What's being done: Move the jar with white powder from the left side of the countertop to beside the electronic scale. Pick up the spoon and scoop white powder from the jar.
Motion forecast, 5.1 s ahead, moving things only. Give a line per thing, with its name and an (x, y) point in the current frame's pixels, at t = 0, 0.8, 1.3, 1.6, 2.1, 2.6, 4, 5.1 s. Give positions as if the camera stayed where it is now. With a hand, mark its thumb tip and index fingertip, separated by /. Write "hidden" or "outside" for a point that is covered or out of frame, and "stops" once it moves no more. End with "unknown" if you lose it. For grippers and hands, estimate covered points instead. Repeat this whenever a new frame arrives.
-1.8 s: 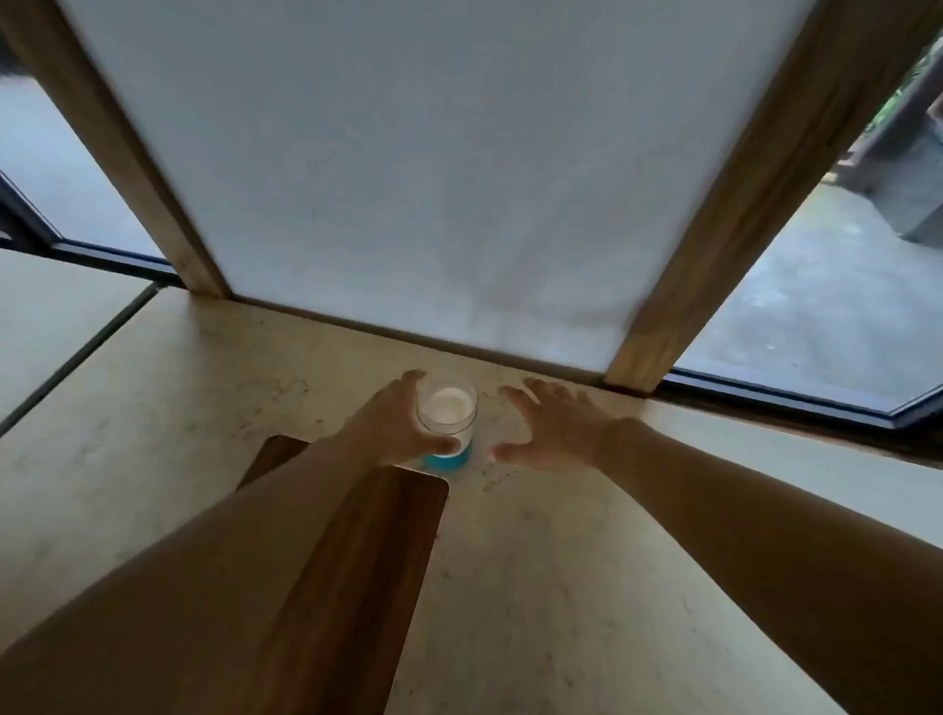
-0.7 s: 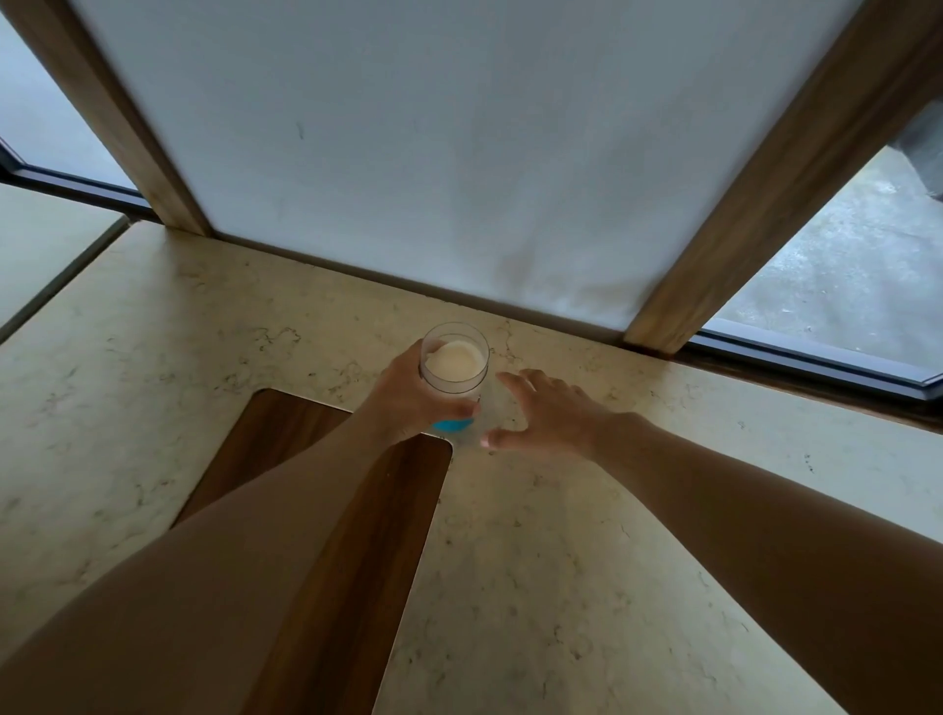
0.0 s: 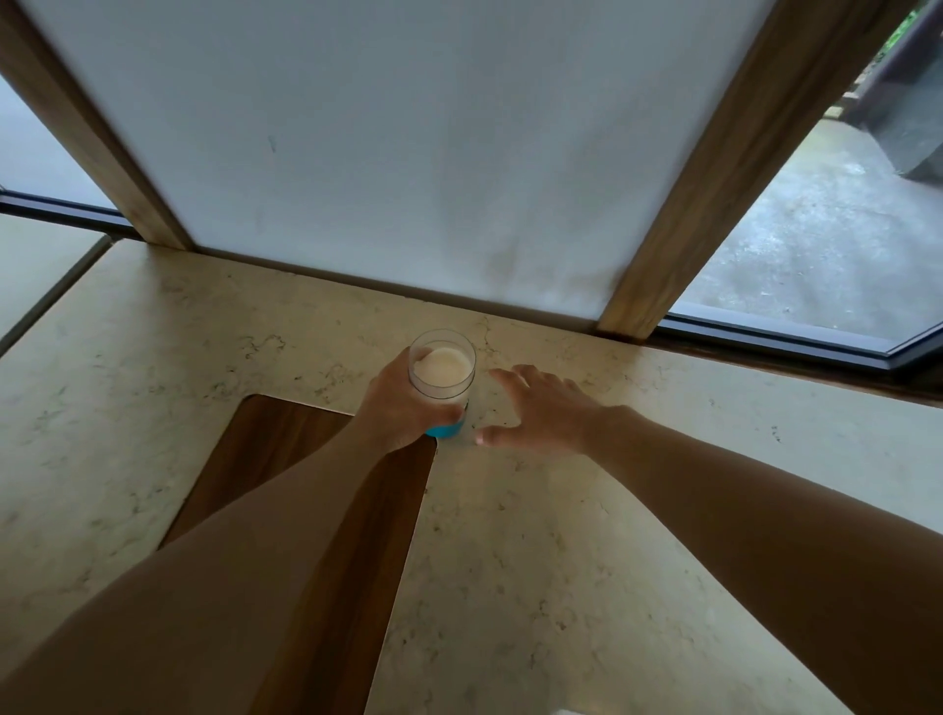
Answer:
clear jar of white powder with blue base: (442, 383) (493, 511) outside outside outside outside outside outside
left hand: (469, 409)/(447, 351) (527, 567)/(520, 474) outside/(569, 667) outside outside outside outside outside
right hand: (473, 439)/(489, 367) (554, 562)/(586, 446) outside/(670, 600) outside/(700, 670) outside outside outside outside

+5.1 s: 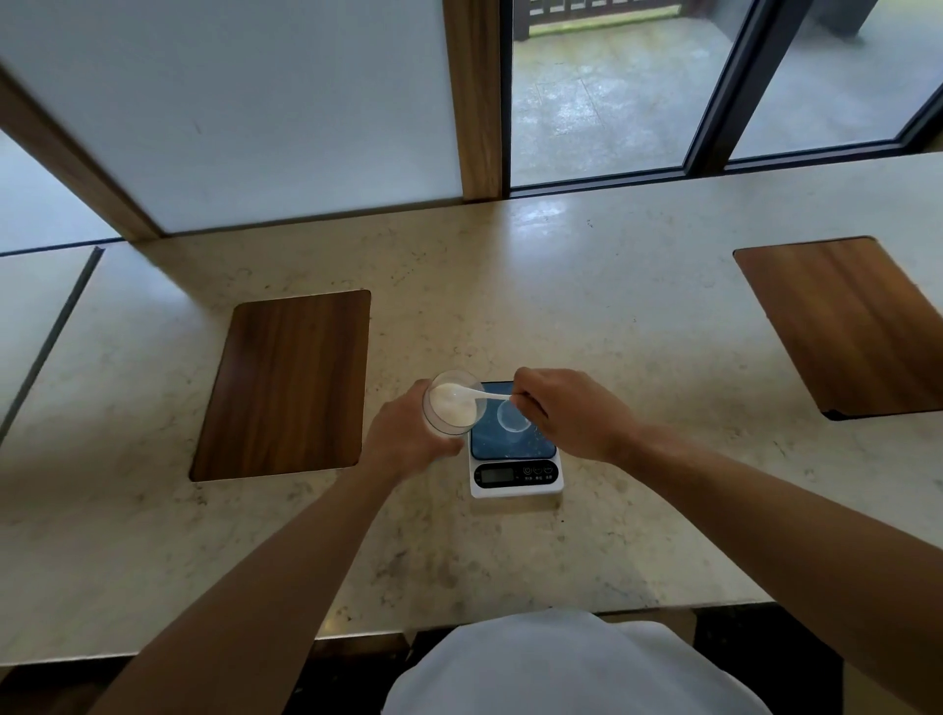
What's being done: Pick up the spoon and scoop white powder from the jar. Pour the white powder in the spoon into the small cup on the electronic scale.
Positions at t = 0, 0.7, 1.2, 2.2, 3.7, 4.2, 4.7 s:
clear jar of white powder with blue base: (451, 410) (457, 417) (452, 415) (455, 414) (429, 435) (435, 435) (444, 431)
small white plastic spoon: (489, 395) (485, 414) (480, 414) (497, 391) (536, 412) (536, 414) (540, 390)
left hand: (468, 442)/(441, 382) (472, 450)/(451, 385) (472, 447)/(445, 387) (482, 440)/(454, 385) (448, 460)/(422, 411) (455, 460)/(430, 411) (467, 456)/(436, 404)
right hand: (519, 389)/(528, 403) (508, 394)/(512, 413) (495, 402)/(501, 422) (532, 382)/(531, 402) (565, 406)/(565, 423) (559, 407)/(569, 424) (568, 396)/(578, 409)

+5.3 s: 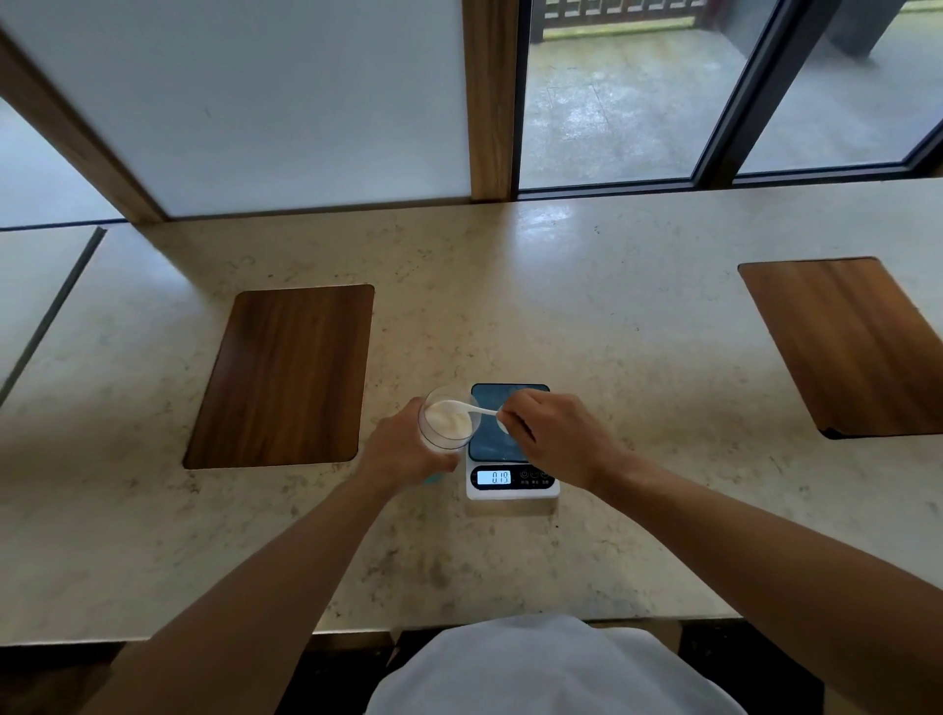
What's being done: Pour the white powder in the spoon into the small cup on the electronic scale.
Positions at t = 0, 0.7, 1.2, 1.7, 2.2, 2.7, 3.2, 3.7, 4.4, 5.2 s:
clear jar of white powder with blue base: (445, 429) (458, 426) (457, 428) (460, 427) (456, 427) (441, 438) (432, 446) (430, 443) (436, 437) (441, 427)
small white plastic spoon: (477, 410) (479, 424) (479, 425) (490, 420) (494, 408) (515, 399) (535, 414) (537, 416) (539, 408) (543, 403)
left hand: (468, 453)/(440, 401) (472, 463)/(451, 398) (470, 463)/(448, 401) (474, 458)/(453, 399) (474, 457)/(451, 399) (464, 461)/(438, 407) (453, 472)/(425, 415) (453, 470)/(425, 415) (457, 463)/(432, 409) (469, 450)/(435, 399)
right hand: (505, 408)/(515, 417) (500, 411)/(504, 429) (501, 412)/(504, 434) (514, 408)/(514, 426) (532, 396)/(531, 414) (552, 392)/(551, 416) (565, 408)/(564, 427) (565, 406)/(566, 423) (564, 401)/(569, 414) (575, 404)/(579, 416)

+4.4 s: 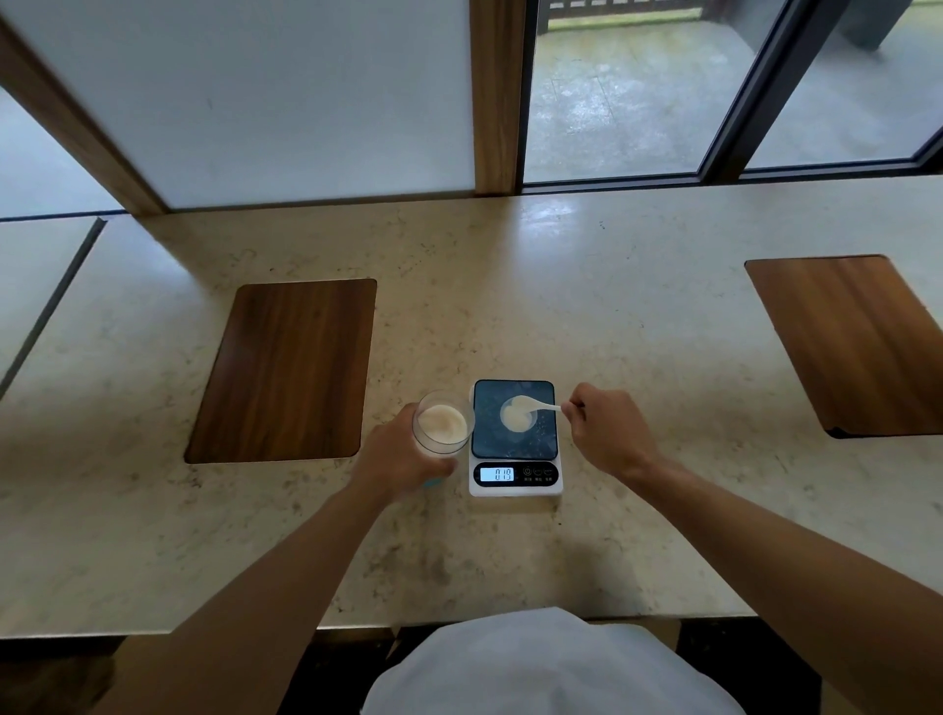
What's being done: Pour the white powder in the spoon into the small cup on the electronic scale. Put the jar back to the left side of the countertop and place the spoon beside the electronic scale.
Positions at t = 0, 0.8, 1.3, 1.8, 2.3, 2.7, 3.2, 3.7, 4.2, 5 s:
clear jar of white powder with blue base: (441, 433) (445, 424) (432, 401) (419, 349) (401, 290) (388, 249) (370, 228) (362, 229) stops
small white plastic spoon: (544, 405) (549, 400) (524, 369) (489, 327) (461, 281) (448, 266) (426, 248) (420, 252) (417, 260) (437, 282)
left hand: (462, 460)/(436, 406) (473, 447)/(439, 395) (460, 424)/(429, 377) (447, 370)/(413, 331) (428, 302)/(395, 275) (412, 257)/(375, 239) (394, 235)/(358, 219) (384, 229)/(353, 213) (387, 249)/(336, 226) (409, 313)/(357, 272)
right hand: (570, 399)/(575, 412) (580, 402)/(585, 414) (550, 377)/(542, 395) (508, 333)/(503, 344) (478, 288)/(472, 302) (464, 275)/(459, 287) (441, 254)/(437, 264) (436, 257)/(431, 267) (433, 268)/(427, 277) (454, 303)/(449, 305)

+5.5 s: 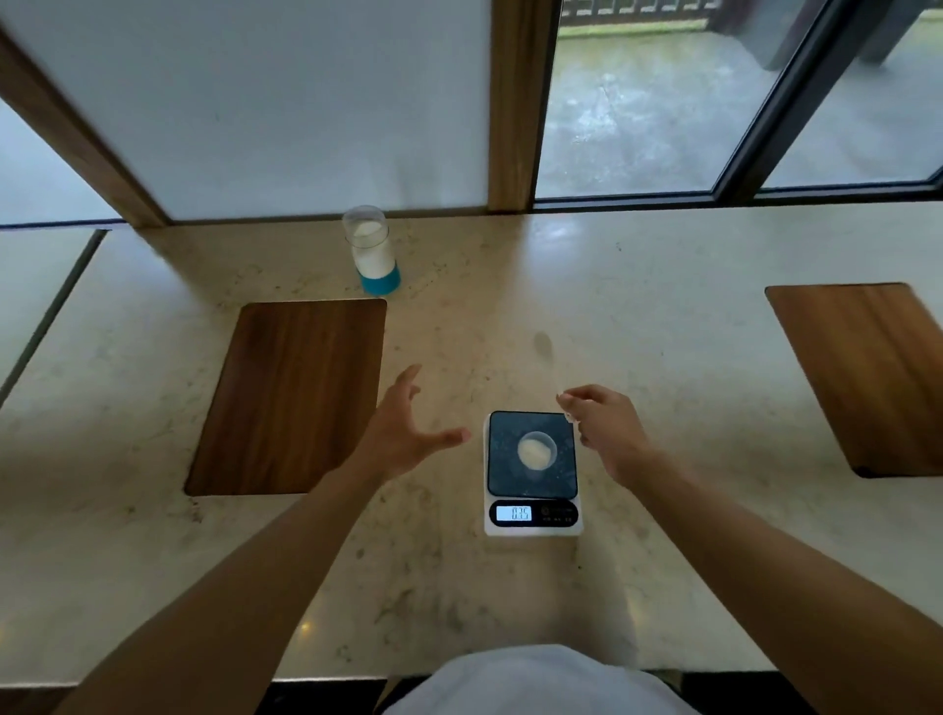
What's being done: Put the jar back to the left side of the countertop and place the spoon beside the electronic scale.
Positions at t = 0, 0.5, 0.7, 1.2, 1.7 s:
small white plastic spoon: (553, 373) (602, 457) (596, 469) (590, 482) (591, 480)
left hand: (476, 433)/(420, 367) (503, 497)/(451, 427) (504, 514)/(453, 444) (505, 533)/(458, 464) (505, 528)/(460, 462)
right hand: (564, 392)/(560, 396) (604, 486)/(604, 493) (598, 498)/(599, 510) (590, 509)/(592, 526) (592, 508)/(592, 524)

